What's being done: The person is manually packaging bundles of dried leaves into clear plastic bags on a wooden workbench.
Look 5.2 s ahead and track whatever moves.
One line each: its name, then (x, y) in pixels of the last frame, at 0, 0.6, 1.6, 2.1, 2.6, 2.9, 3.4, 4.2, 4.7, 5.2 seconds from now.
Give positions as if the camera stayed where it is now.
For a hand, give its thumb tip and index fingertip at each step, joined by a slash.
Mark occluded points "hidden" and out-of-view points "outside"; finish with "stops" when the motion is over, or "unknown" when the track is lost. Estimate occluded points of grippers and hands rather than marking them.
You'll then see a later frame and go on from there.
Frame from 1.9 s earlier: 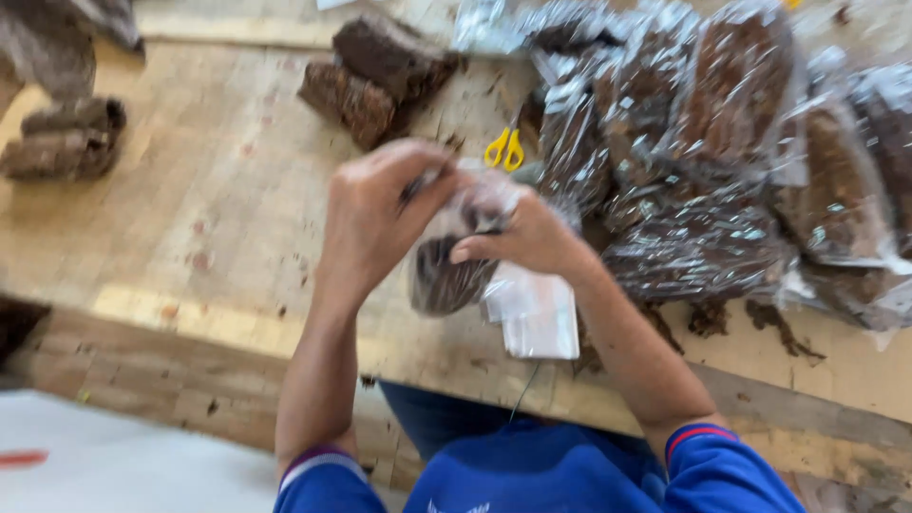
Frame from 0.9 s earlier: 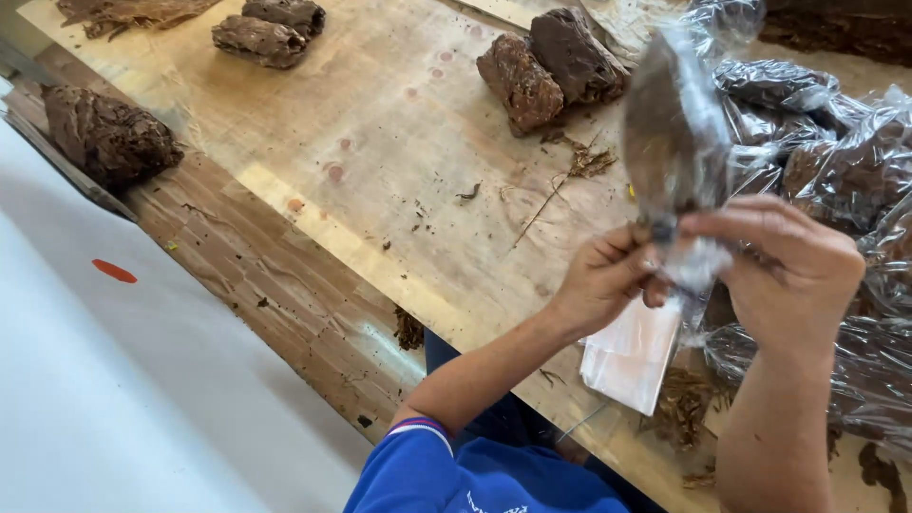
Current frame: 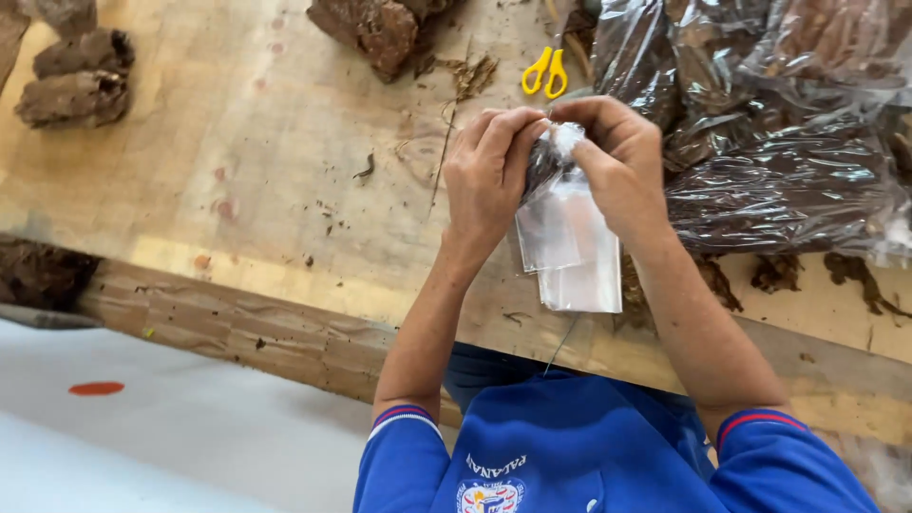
leaf bundle in knotted clear bag: (549, 161) (540, 168) (542, 161) (526, 186) (535, 205) (512, 220) (499, 207) (506, 211) (496, 218) (489, 210)
left hand: (535, 123)/(538, 115) (551, 164)/(544, 148) (541, 163)/(536, 133) (524, 151)/(514, 148) (493, 153)/(492, 147) (431, 151)/(417, 151) (498, 187)/(464, 149) (483, 160)/(422, 113) (538, 185)/(542, 152) (539, 177)/(541, 151)
right hand: (566, 145)/(551, 114) (552, 144)/(537, 126) (552, 141)/(547, 143) (517, 167)/(524, 111) (503, 194)/(508, 138) (540, 259)/(514, 167) (515, 239)/(508, 160) (487, 226)/(515, 133) (433, 219)/(458, 183) (443, 213)/(465, 193)

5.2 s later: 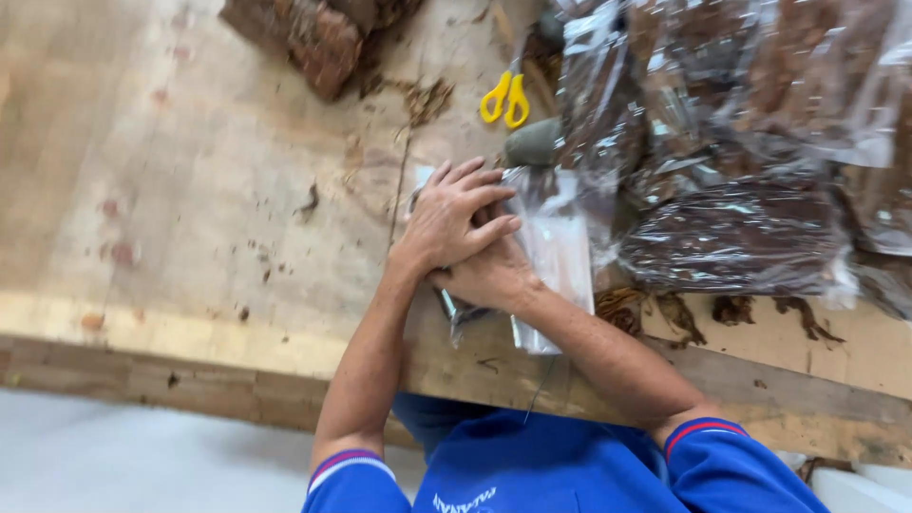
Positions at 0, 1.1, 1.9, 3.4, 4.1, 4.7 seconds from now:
leaf bundle in knotted clear bag: (463, 264) (456, 262) (455, 263) (701, 67) outside outside
clear plastic bag: (559, 214) (559, 214) (559, 214) (574, 250) (636, 230) (637, 211)
left hand: (515, 227)/(514, 197) (518, 224)/(514, 196) (517, 224)/(513, 200) (727, 22)/outside (845, 165)/outside (525, 160)/(587, 183)
right hand: (414, 273)/(435, 245) (419, 264)/(404, 213) (425, 265)/(414, 212) (597, 189)/(589, 164) (624, 129)/(612, 127) (728, 119)/(702, 137)

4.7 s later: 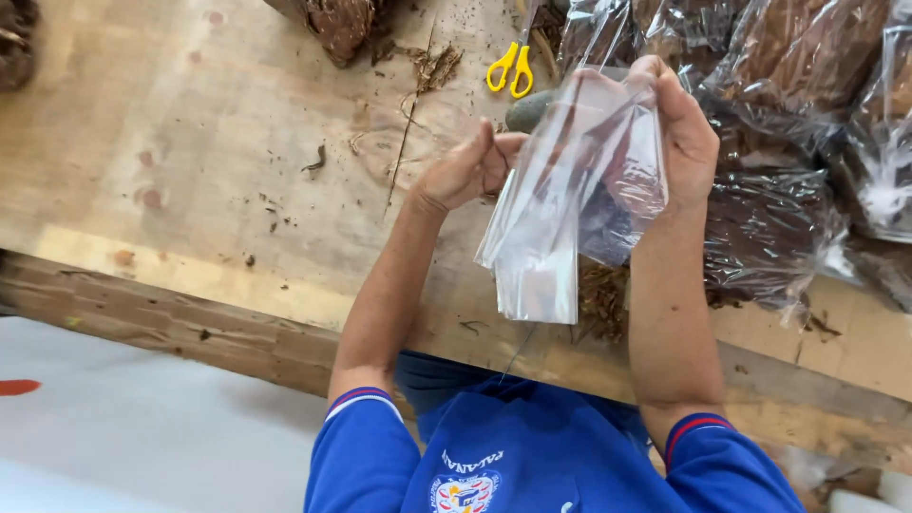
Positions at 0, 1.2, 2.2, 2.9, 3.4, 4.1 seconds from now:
clear plastic bag: (584, 171) (551, 129) (553, 207) (530, 233) (556, 169) (525, 196)
left hand: (489, 120)/(556, 149) (417, 93)/(418, 96) (506, 138)/(504, 143) (507, 136)/(499, 140) (488, 138)/(468, 126) (514, 182)/(515, 161)
right hand: (663, 74)/(640, 94) (709, 68)/(722, 79) (571, 121)/(573, 116) (535, 170)/(536, 162) (617, 115)/(639, 103) (517, 179)/(533, 172)

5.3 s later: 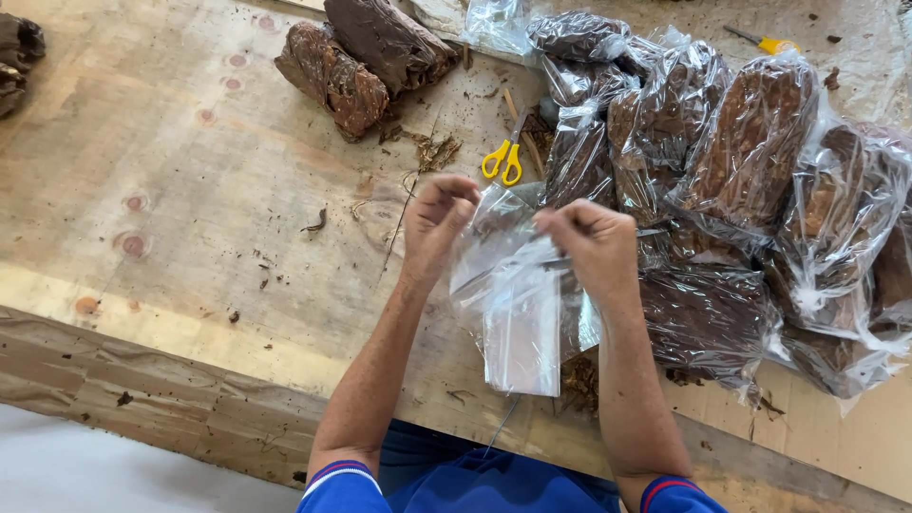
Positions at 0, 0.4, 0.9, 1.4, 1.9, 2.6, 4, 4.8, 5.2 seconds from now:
clear plastic bag: (520, 256) (555, 209) (523, 216) (528, 214) (585, 212) (624, 204) (495, 200) (503, 219) (523, 213)
clear plastic bag: hidden hidden (466, 270) (467, 270) (467, 280) (491, 285) (452, 291) stops
left hand: (476, 200)/(474, 186) (494, 236)/(488, 173) (454, 196)/(447, 198) (455, 192)/(446, 181) (482, 217)/(476, 223) (512, 235)/(514, 217) (464, 192)/(460, 199) (455, 188)/(475, 193) (507, 228)/(504, 204)
right hand: (547, 218)/(549, 233) (683, 194)/(663, 184) (602, 217)/(612, 183) (602, 201)/(606, 207) (717, 184)/(692, 202) (673, 195)/(680, 205) (510, 234)/(536, 206) (540, 218)/(525, 211) (525, 219)/(552, 205)

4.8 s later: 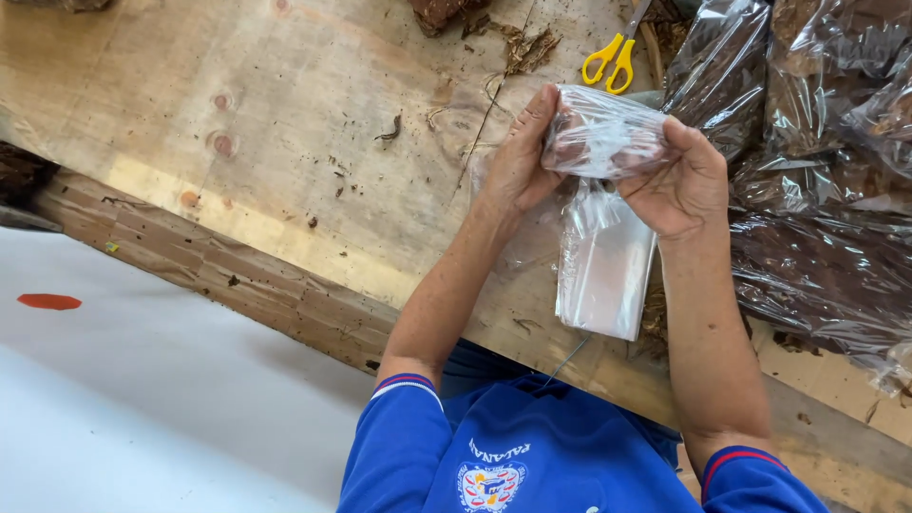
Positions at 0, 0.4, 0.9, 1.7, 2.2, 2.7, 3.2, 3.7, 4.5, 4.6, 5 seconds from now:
clear plastic bag: (606, 135) (633, 127) (637, 136) (640, 139) (624, 141) (546, 149) (587, 134) (653, 109) (674, 122) (672, 122) (650, 144)
rolled reddish-brown leaf bundle: (445, 13) (445, 13) (445, 13) (445, 13) (445, 13) (445, 13) outside outside outside outside (366, 68)
left hand: (551, 93)/(574, 101) (612, 145)/(611, 115) (590, 131)/(590, 125) (617, 158)/(605, 141) (581, 137)/(589, 135) (537, 105)/(516, 124) (554, 117)/(546, 102) outside outside outside (366, 93)/(354, 50)
right hand: (656, 135)/(636, 126) (634, 136)/(675, 119) (666, 130)/(679, 116) (664, 130)/(683, 116) (656, 137)/(663, 120) (558, 212)/(573, 196) (615, 135)/(637, 145) (658, 123)/(676, 119) (695, 109)/(716, 110) (691, 109)/(722, 108) (658, 118)/(693, 76)

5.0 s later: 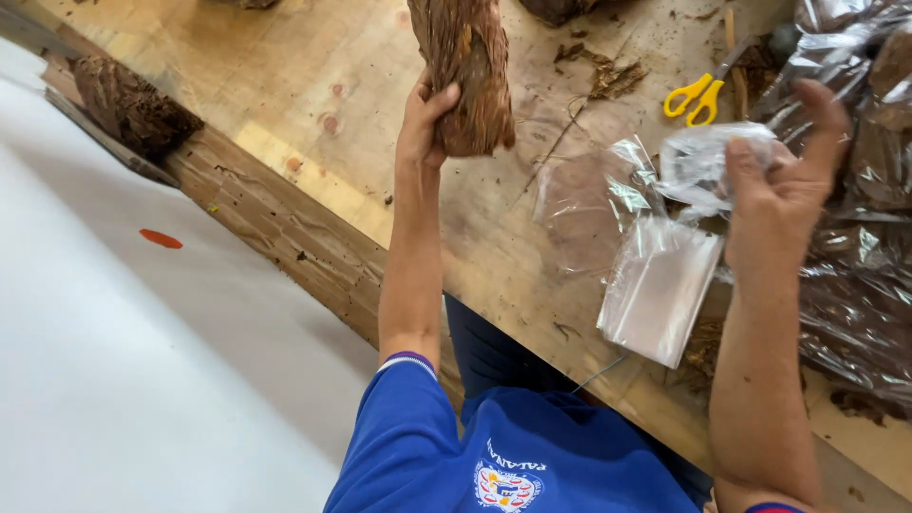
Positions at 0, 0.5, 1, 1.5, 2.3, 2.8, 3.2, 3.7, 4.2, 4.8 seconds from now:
clear plastic bag: (712, 167) (717, 169) (722, 172) (723, 163) (780, 126) (821, 180) (707, 191) (650, 191) (572, 161) (561, 136)
rolled reddish-brown leaf bundle: (465, 68) (607, 185) (550, 191) (625, 219) (592, 208) (635, 294) (628, 292) (605, 275) (567, 206) (564, 164)
left hand: (460, 90)/(457, 56) (551, 252)/(563, 154) (538, 237)/(538, 163) (600, 254)/(617, 164) (596, 233)/(568, 149) (606, 326)/(653, 191) (626, 298)/(651, 185) (608, 267)/(602, 192) (559, 183)/(529, 163) (513, 167)/(517, 155)
right hand: (724, 144)/(764, 107) (592, 239)/(627, 152) (703, 197)/(766, 111) (707, 229)/(723, 178) (706, 193)/(724, 165) (845, 235)/outside (736, 238)/(784, 186) (677, 253)/(683, 231) (591, 262)/(598, 256) (580, 225)/(622, 210)

